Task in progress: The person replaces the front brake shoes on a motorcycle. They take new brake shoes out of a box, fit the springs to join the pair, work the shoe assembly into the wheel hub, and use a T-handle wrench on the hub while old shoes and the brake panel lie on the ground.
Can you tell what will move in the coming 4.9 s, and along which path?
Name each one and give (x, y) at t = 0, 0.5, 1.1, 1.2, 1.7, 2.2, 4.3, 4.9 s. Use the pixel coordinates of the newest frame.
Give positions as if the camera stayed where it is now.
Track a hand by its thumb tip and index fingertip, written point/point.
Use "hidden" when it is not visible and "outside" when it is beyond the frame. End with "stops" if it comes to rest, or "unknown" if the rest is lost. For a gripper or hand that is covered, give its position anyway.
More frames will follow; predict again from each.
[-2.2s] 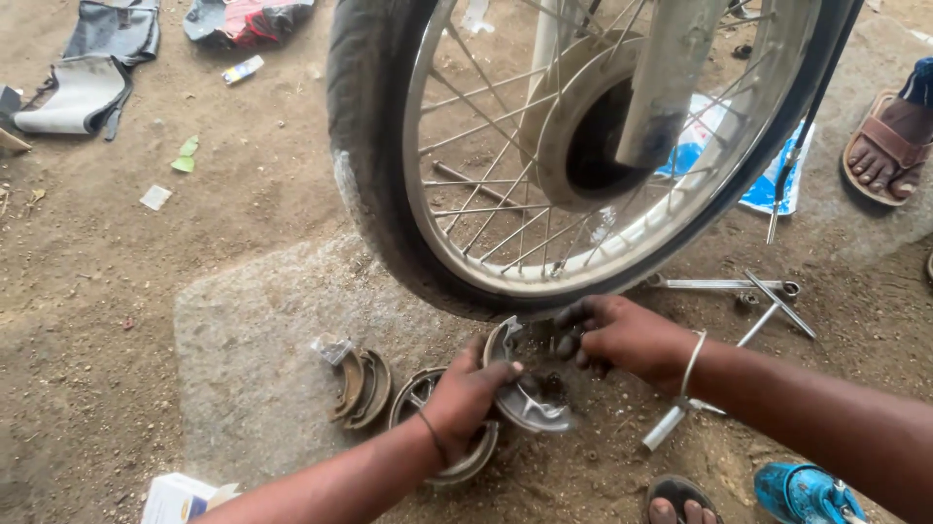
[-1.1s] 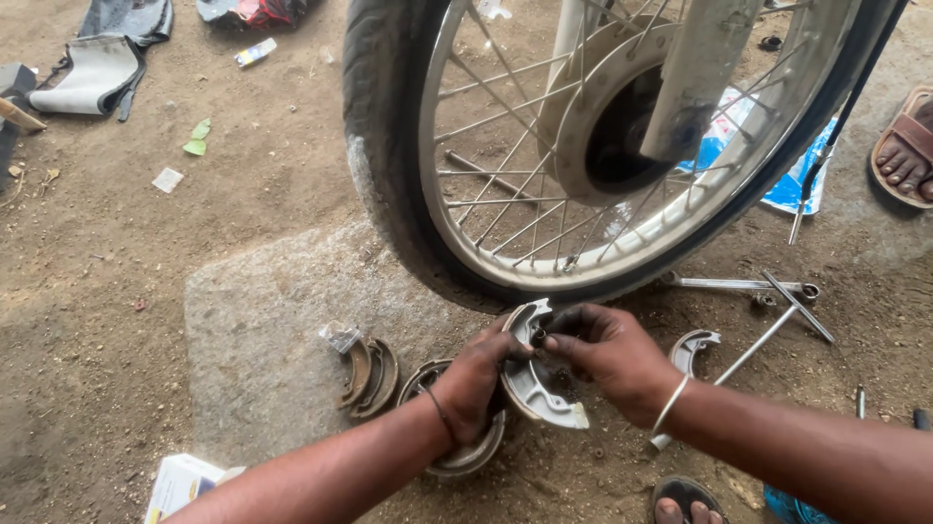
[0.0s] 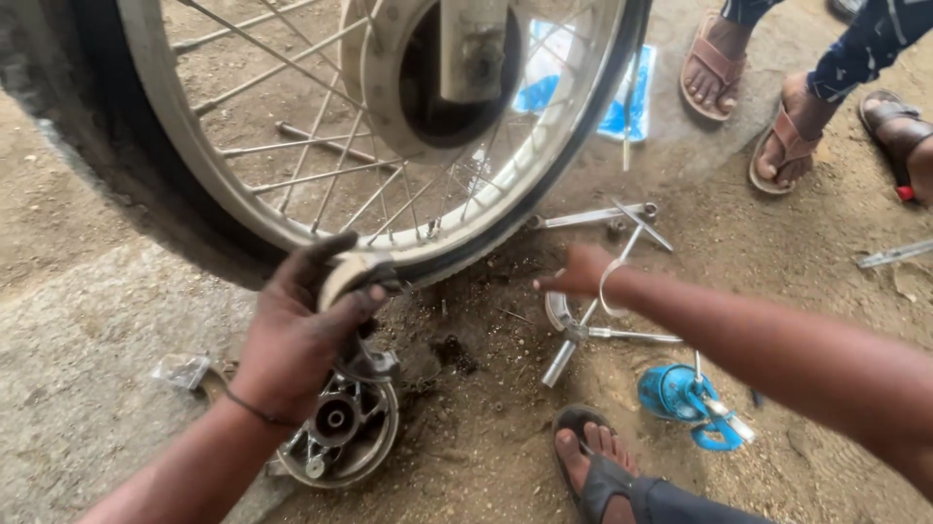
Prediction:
new silver brake shoe: (357, 306) (372, 296) (386, 274) (389, 273) (397, 257) (393, 271) hidden (270, 461)
new silver brake shoe: (560, 311) (508, 262) (387, 261) (381, 259) (390, 228) (439, 216) hidden hidden
left hand: (378, 294)/(364, 244) (396, 287)/(371, 234) (418, 270)/(396, 226) (418, 271)/(400, 223) (431, 255)/(412, 221) (425, 235)/(416, 216) unknown
right hand: (537, 290)/(571, 285) (513, 269)/(521, 246) (475, 273)/(442, 243) (464, 262)/(433, 249) (477, 237)/(430, 227) (490, 237)/(449, 227) (466, 299)/(462, 295) (429, 396)/(419, 342)

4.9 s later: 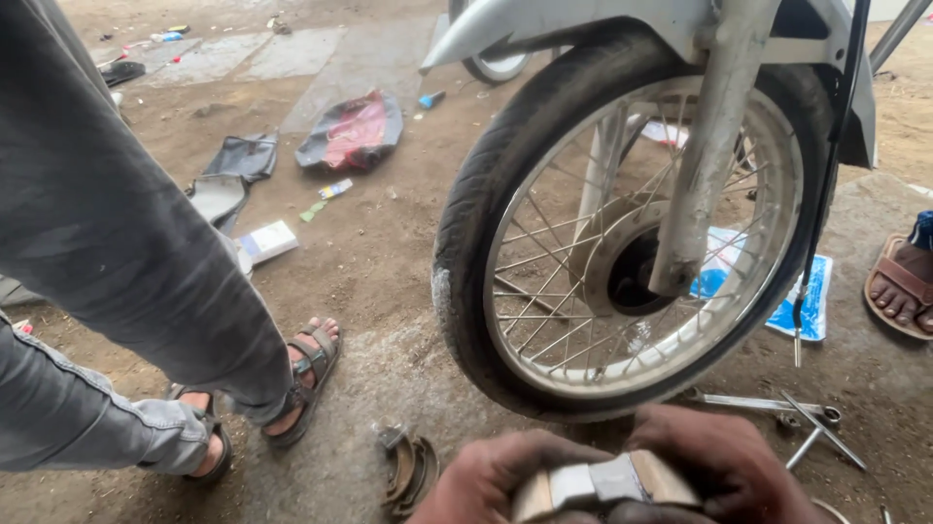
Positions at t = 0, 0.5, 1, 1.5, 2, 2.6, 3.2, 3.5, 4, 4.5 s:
new silver brake shoe: (551, 491) (557, 484) (578, 491) (553, 424) (520, 404) (519, 387) (529, 384) (526, 369) (560, 429) (541, 411)
new silver brake shoe: (641, 479) (652, 471) (670, 480) (644, 418) (613, 389) (614, 384) (615, 379) (617, 365) (662, 439) (620, 409)
small brake spring: hidden hidden hidden hidden (531, 406) (524, 376) hidden hidden hidden hidden
left hand: (591, 516)/(605, 463) (600, 520)/(614, 459) outside/(637, 457) (592, 453)/(601, 401) (525, 359)/(536, 344) (494, 310)/(546, 352) (527, 308)/(568, 358) (510, 317)/(553, 340) (547, 342)/(633, 400) (520, 340)/(597, 360)
right hand: (640, 492)/(629, 452) (638, 510)/(633, 479) outside/(639, 471) (677, 482)/(607, 382) (599, 448)/(587, 433) (623, 404)/(602, 392) (620, 396)/(605, 383) (635, 360)/(613, 357) (621, 381)/(605, 380) (640, 391)/(608, 341)

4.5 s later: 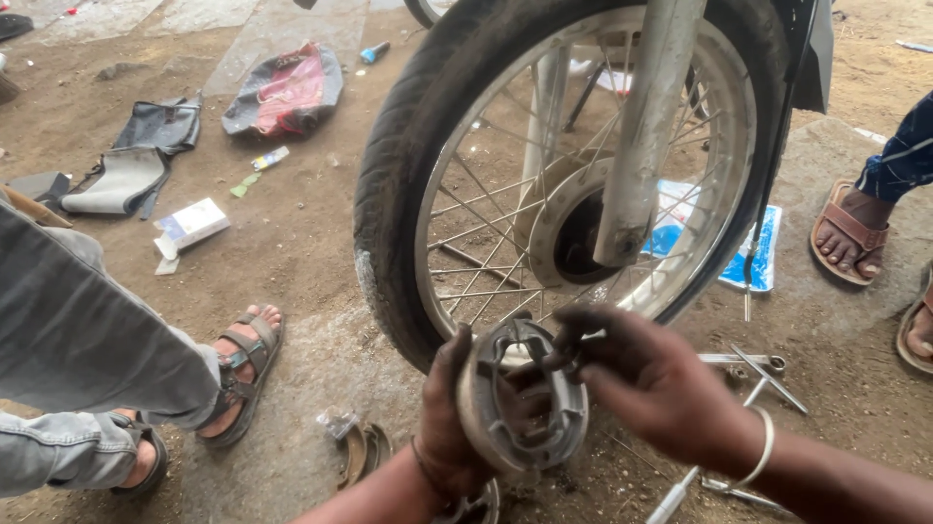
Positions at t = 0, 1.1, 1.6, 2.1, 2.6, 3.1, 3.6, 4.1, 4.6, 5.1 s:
new silver brake shoe: (484, 405) (522, 425) (417, 396) outside (396, 492) (403, 490) (414, 480) (416, 480) (422, 477) (430, 479)
new silver brake shoe: (567, 396) (593, 360) (523, 381) (464, 503) (475, 463) (481, 459) (467, 418) (470, 411) stops
small brake spring: hidden hidden (492, 429) outside outside (458, 514) hidden hidden hidden hidden
left hand: (457, 330)/(545, 343) (502, 345)/(586, 372) (389, 321)/(476, 324) (333, 510)/(340, 478) (370, 450)/(436, 431) (370, 431)/(455, 417) (384, 442)/(469, 423) (376, 432)/(456, 399) (386, 435)/(467, 412) (397, 444)/(474, 433)
right hand: (588, 374)/(554, 322) (548, 424)/(552, 409) (586, 346)/(580, 340) (523, 439)/(514, 425) (511, 451)/(509, 430) (518, 407)/(518, 399) (459, 469)/(448, 443) (467, 454)/(457, 429) (456, 470)/(450, 442) (452, 469)/(447, 450)

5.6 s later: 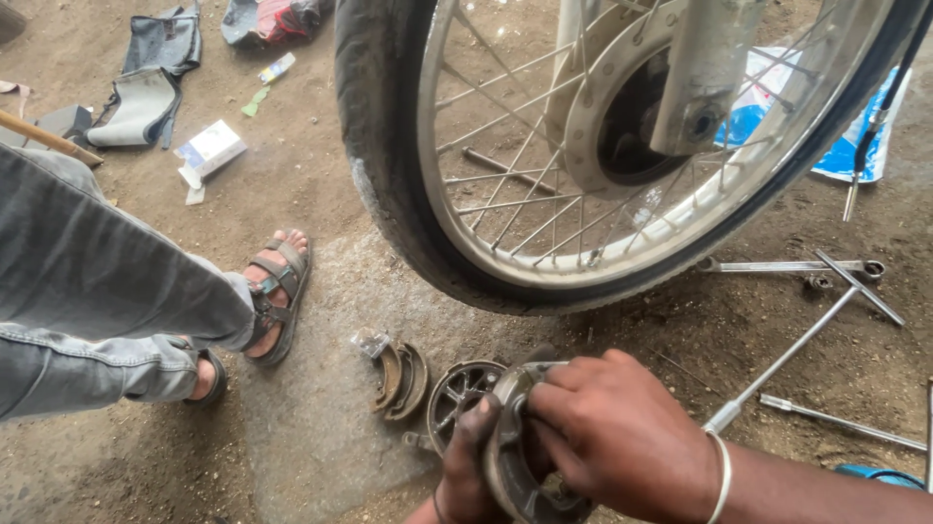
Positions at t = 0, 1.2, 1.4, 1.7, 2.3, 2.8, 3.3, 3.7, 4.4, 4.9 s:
new silver brake shoe: (503, 451) (516, 474) (522, 476) (526, 459) (510, 452) (519, 445) (501, 395) (505, 401) (506, 407) (507, 394)
new silver brake shoe: (548, 371) (617, 476) (615, 474) (617, 464) (605, 442) (600, 441) (572, 390) (571, 398) (573, 392) (569, 384)
left hand: (478, 394)/(546, 356) (511, 399)/(588, 395) (522, 423)/(600, 419) (568, 465)/(560, 421) (539, 419)/(541, 377) (548, 430)/(536, 380) (531, 389)/(521, 355) (530, 395)/(524, 359) (525, 382)/(513, 356) (528, 382)/(515, 355)
right hand: (542, 432)/(550, 428) (550, 450)/(522, 404) (565, 459)/(530, 411) (564, 447)/(539, 404) (565, 427)/(546, 386) (565, 433)/(527, 372) (572, 385)/(550, 361) (565, 390)/(551, 364) (556, 399)/(536, 352) (571, 392)/(563, 367)

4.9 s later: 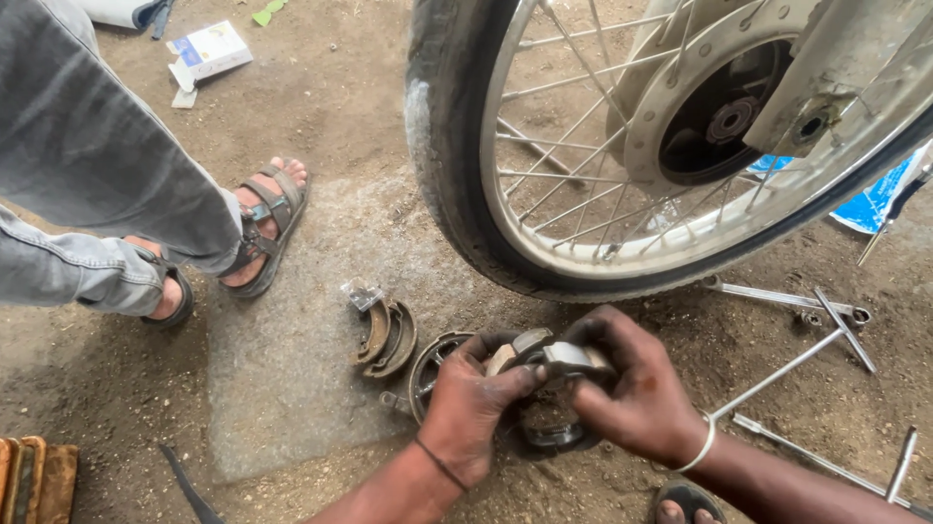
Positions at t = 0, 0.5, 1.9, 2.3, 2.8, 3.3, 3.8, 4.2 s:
new silver brake shoe: (513, 378) (546, 438) (514, 457) (582, 382) (487, 462) (485, 464) (465, 448) (455, 415)
new silver brake shoe: (580, 378) (614, 442) (616, 455) (676, 380) (589, 453) (574, 442) (539, 429) (564, 400)
small brake spring: hidden hidden (554, 488) (626, 420) (534, 495) hidden hidden hidden
left hand: (539, 369)/(526, 340) (571, 472)/(554, 406) (542, 344)/(549, 356) (407, 390)/(409, 386) (440, 419)/(459, 382) (451, 464)/(481, 433) (467, 414)/(491, 405) (421, 394)/(485, 391)
right hand: (581, 386)/(576, 360) (582, 482)/(566, 407) (575, 380)/(565, 386) (662, 318)/(647, 331) (534, 393)/(532, 384) (547, 424)/(542, 402) (531, 403)/(494, 388) (549, 351)/(533, 354)

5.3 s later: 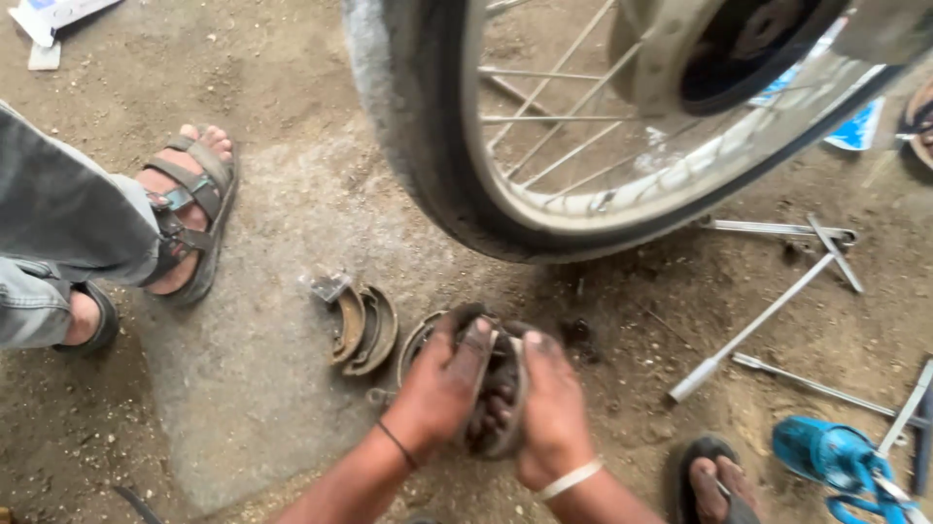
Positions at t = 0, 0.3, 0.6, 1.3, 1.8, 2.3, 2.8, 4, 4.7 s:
new silver brake shoe: (469, 390) (448, 381) (443, 385) (420, 374) (420, 387) (434, 398) (430, 401) (544, 497) (586, 495)
new silver brake shoe: (513, 393) (475, 384) (467, 382) (479, 378) (485, 380) (470, 350) (483, 373) (644, 446) (635, 464)
round metal brake panel: (426, 349) (426, 349) (426, 349) (426, 349) (426, 349) (448, 401) (448, 421) outside outside
left hand: (477, 316)/(483, 311) (465, 325)/(452, 313) (460, 322)/(451, 319) (442, 350)/(438, 318) (440, 352)/(449, 322) (463, 356)/(460, 319) (442, 419)/(439, 320) outside/(543, 406) outside/(555, 435)
right hand: (532, 331)/(505, 329) (500, 333)/(486, 333) (492, 330)/(481, 332) (467, 341)/(490, 321) (483, 370)/(509, 344) (481, 407)/(481, 395) (493, 496)/(504, 450) (682, 443)/(650, 484) outside/(669, 523)

